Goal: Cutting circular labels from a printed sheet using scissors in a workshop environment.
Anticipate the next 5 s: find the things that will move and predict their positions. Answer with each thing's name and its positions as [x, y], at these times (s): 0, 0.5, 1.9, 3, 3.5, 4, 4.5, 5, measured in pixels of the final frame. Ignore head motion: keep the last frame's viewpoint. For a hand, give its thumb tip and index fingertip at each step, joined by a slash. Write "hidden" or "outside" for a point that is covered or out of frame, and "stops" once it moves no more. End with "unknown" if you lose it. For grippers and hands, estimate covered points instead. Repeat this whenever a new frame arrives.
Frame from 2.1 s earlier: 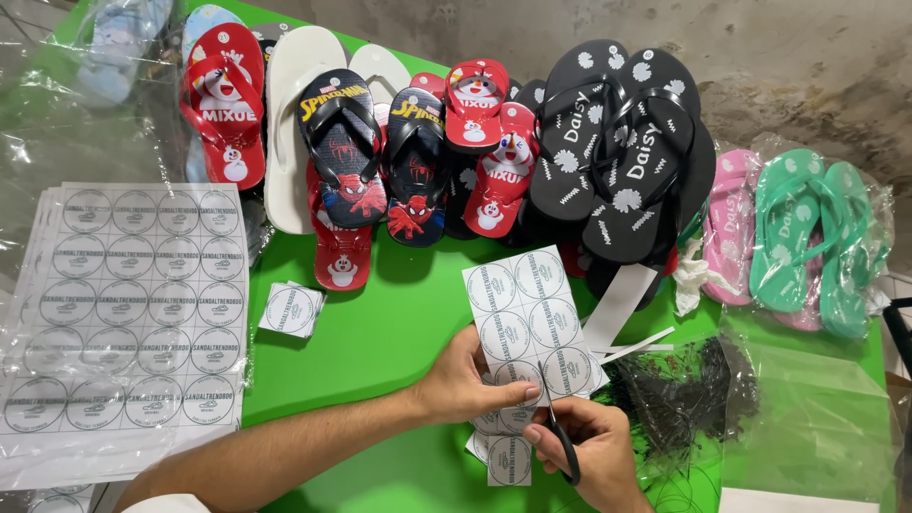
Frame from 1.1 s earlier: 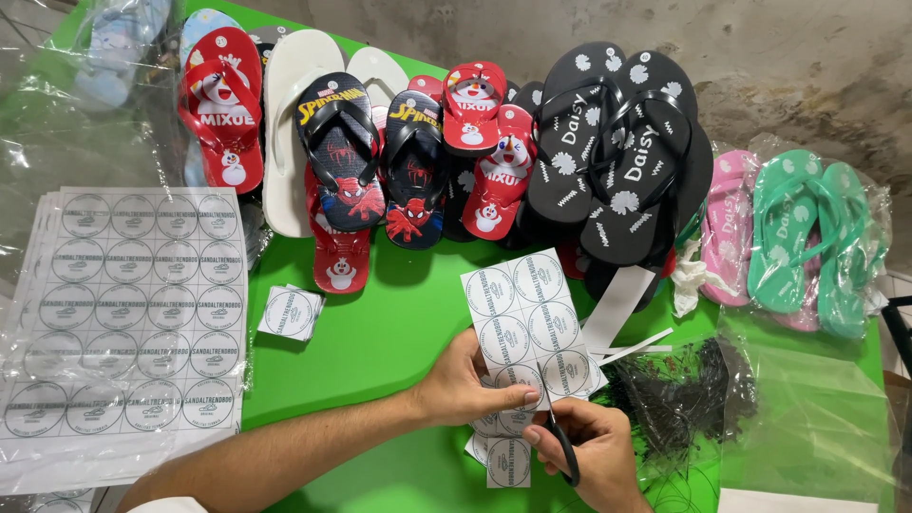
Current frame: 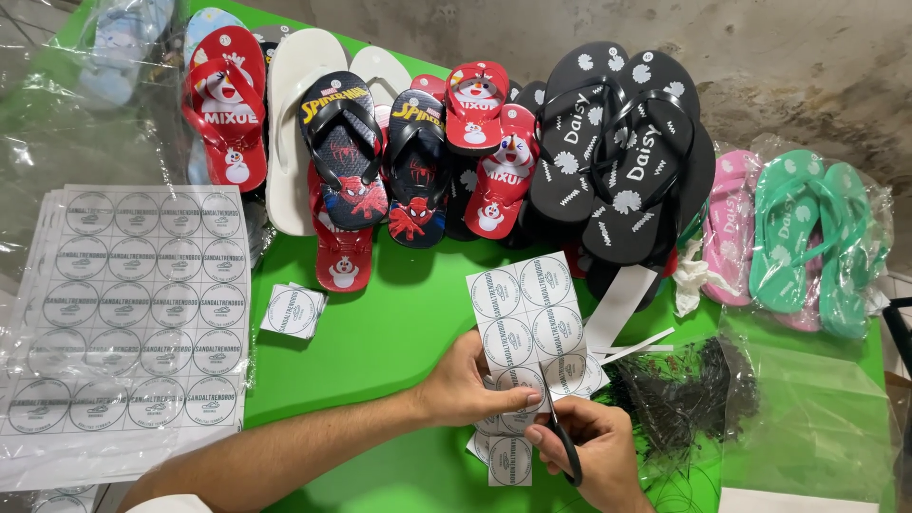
black-handled scissors: [556, 425] [556, 426] [554, 421] [588, 408] [575, 410] [573, 411] [601, 397] [622, 388]
small printed label sheet: [529, 328] [530, 329] [516, 316] [534, 321] [540, 301] [539, 309] [515, 332] [551, 346]
left hand: [538, 395]/[536, 360] [537, 396]/[539, 363] [533, 373]/[534, 374] [493, 358]/[483, 359] [519, 356]/[503, 296] [522, 358]/[491, 286] [529, 369]/[524, 361] [531, 393]/[527, 332]
right hand: [527, 430]/[533, 429] [526, 431]/[533, 428] [527, 431]/[534, 422] [563, 411]/[564, 401] [549, 416]/[552, 404] [547, 418]/[550, 405] [571, 400]/[576, 385] [586, 394]/[600, 374]

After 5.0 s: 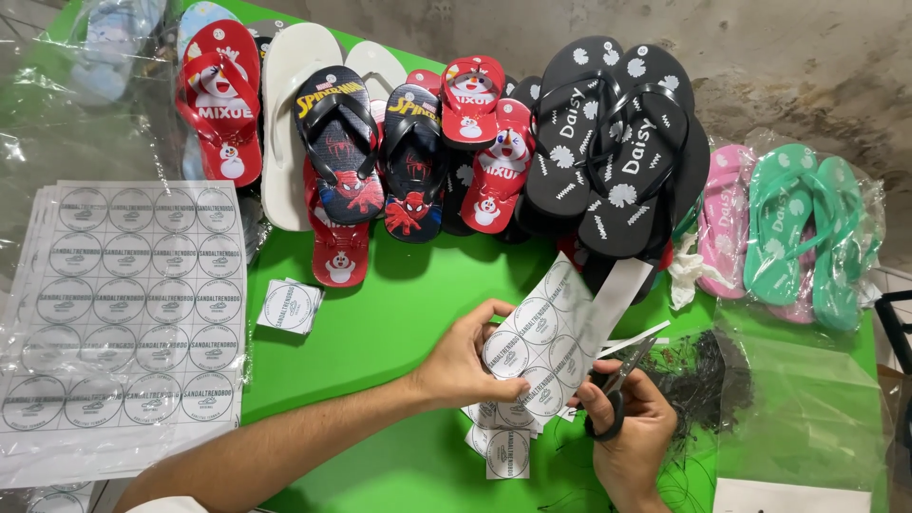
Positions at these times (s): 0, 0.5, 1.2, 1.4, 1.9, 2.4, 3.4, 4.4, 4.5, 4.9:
black-handled scissors: [617, 380] [634, 384] [614, 396] [607, 394] [562, 398] [548, 409] stops
small printed label sheet: [547, 339] [588, 332] [583, 327] [575, 327] [536, 296] [525, 299] [518, 316] stops
left hand: [527, 385]/[523, 326] [528, 391]/[525, 320] [530, 361]/[543, 342] [538, 383]/[551, 356] [520, 346]/[520, 348] [523, 348]/[522, 338] [522, 354]/[515, 320] stops
right hand: [582, 387]/[595, 367] [604, 372]/[622, 359] [586, 378]/[603, 368] [577, 377]/[590, 375] [532, 407]/[539, 385] [524, 421]/[529, 413] stops

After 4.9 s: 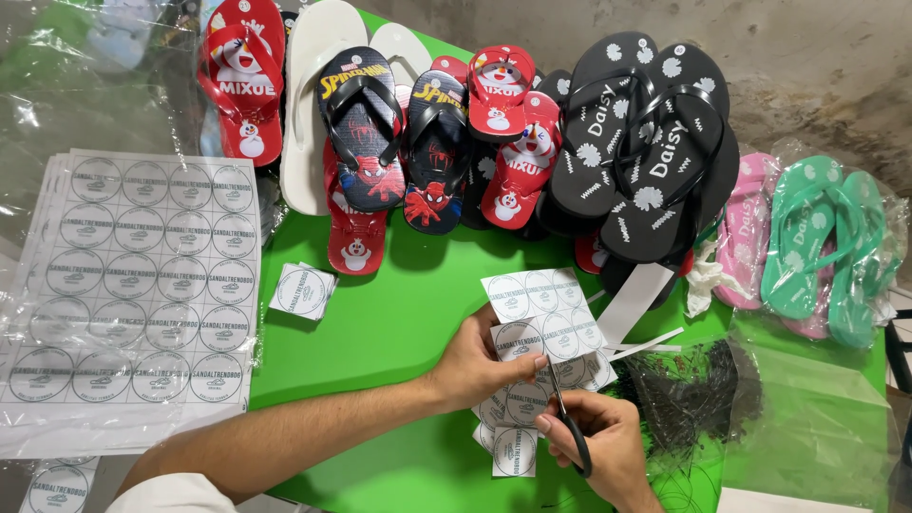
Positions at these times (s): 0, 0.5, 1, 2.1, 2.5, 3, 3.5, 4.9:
left hand: [544, 358]/[540, 321] [545, 361]/[538, 322] [545, 362]/[540, 320] [546, 366]/[542, 327] [548, 368]/[546, 330] [549, 367]/[544, 328] [549, 372]/[546, 330] [549, 378]/[548, 332]

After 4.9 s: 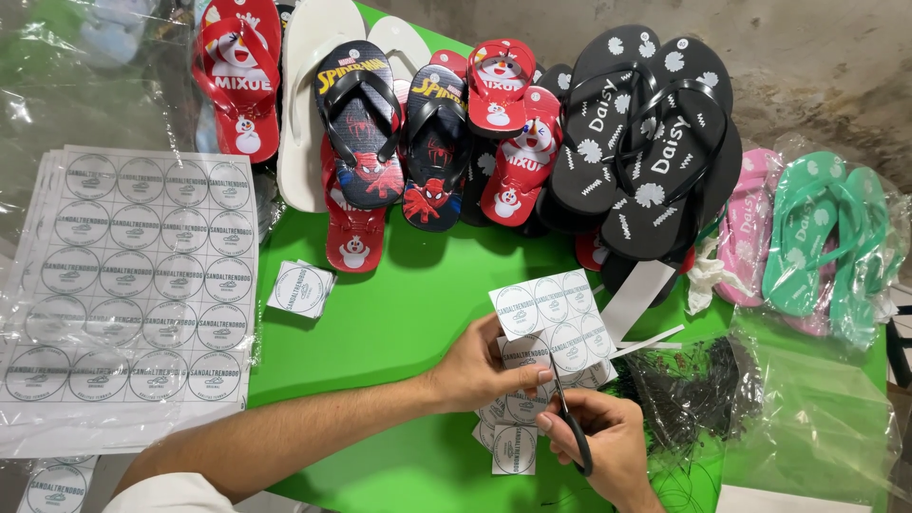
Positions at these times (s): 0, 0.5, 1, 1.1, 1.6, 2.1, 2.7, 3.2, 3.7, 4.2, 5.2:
left hand: [550, 377]/[548, 331] [552, 381]/[553, 337] [550, 382]/[550, 334] [551, 382]/[550, 338] [550, 384]/[552, 336] [551, 385]/[555, 342] [553, 388]/[560, 342] [552, 390]/[560, 344] [552, 391]/[559, 343] [552, 393]/[550, 356] [536, 353]/[523, 347]

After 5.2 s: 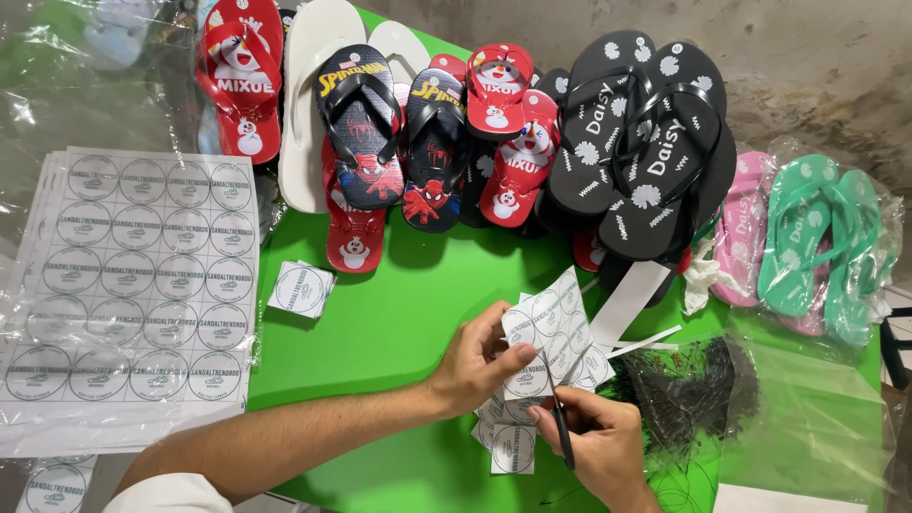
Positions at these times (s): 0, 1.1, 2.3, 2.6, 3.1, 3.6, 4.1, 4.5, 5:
left hand: [534, 350]/[521, 344] [536, 346]/[499, 373] [538, 348]/[507, 371] [534, 346]/[504, 368] [535, 340]/[505, 368] [532, 336]/[502, 365] [532, 337]/[533, 347] [535, 342]/[532, 361] [537, 346]/[532, 369]

